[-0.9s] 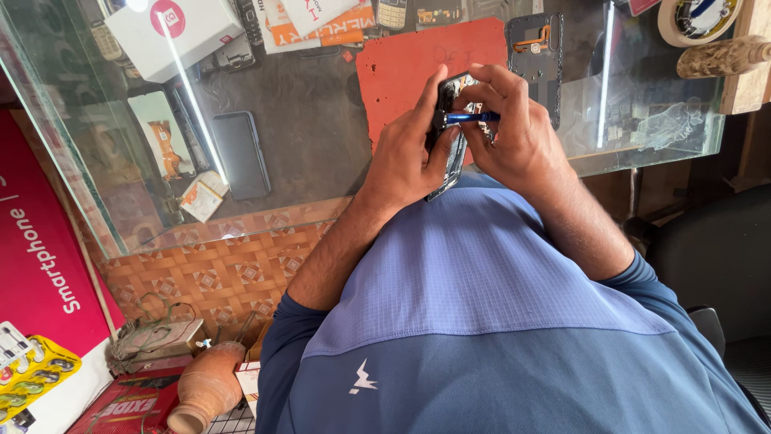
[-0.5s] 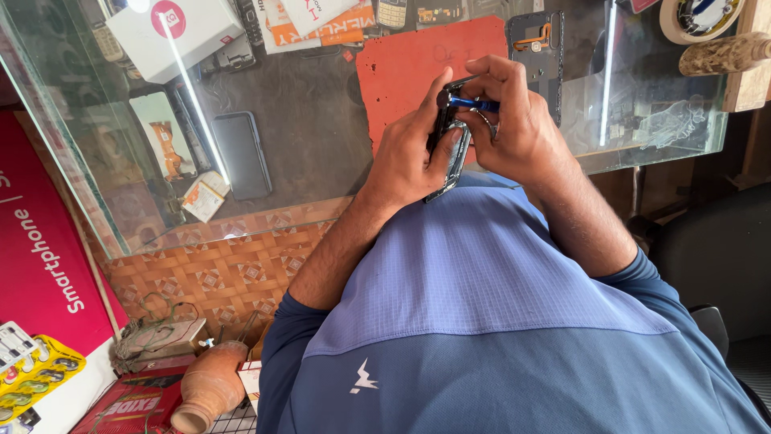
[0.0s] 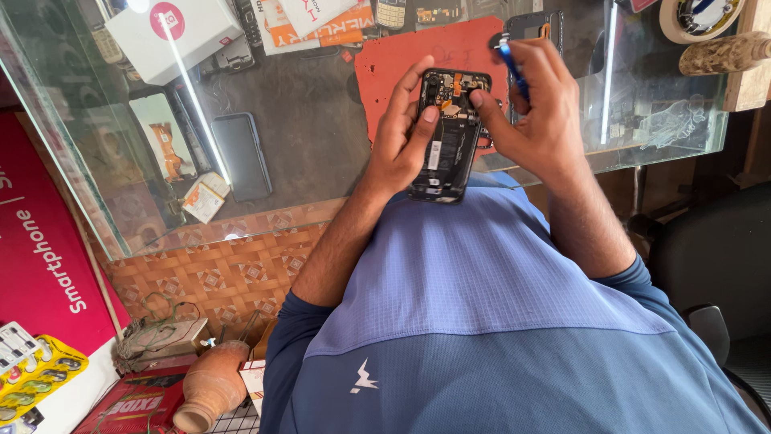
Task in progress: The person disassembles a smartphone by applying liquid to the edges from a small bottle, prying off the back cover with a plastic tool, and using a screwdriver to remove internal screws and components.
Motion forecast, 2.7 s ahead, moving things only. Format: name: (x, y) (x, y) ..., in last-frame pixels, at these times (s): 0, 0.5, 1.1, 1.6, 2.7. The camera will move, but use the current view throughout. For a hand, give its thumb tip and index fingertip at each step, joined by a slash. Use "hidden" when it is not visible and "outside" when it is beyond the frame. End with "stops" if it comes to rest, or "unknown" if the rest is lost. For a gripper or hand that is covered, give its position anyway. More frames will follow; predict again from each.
blue screwdriver with black cap: (513, 68) (499, 87) (491, 89) (488, 89) (492, 72)
small phone camera module: (431, 90) (432, 94) (432, 92) (432, 93) (389, 85)
left hand: (435, 110)/(422, 57) (433, 111)/(421, 67) (433, 114)/(418, 70) (430, 115)/(418, 73) (381, 86)/(394, 66)
right hand: (485, 92)/(500, 66) (470, 103)/(472, 89) (468, 101)/(470, 89) (467, 101)/(471, 89) (474, 90)/(471, 88)

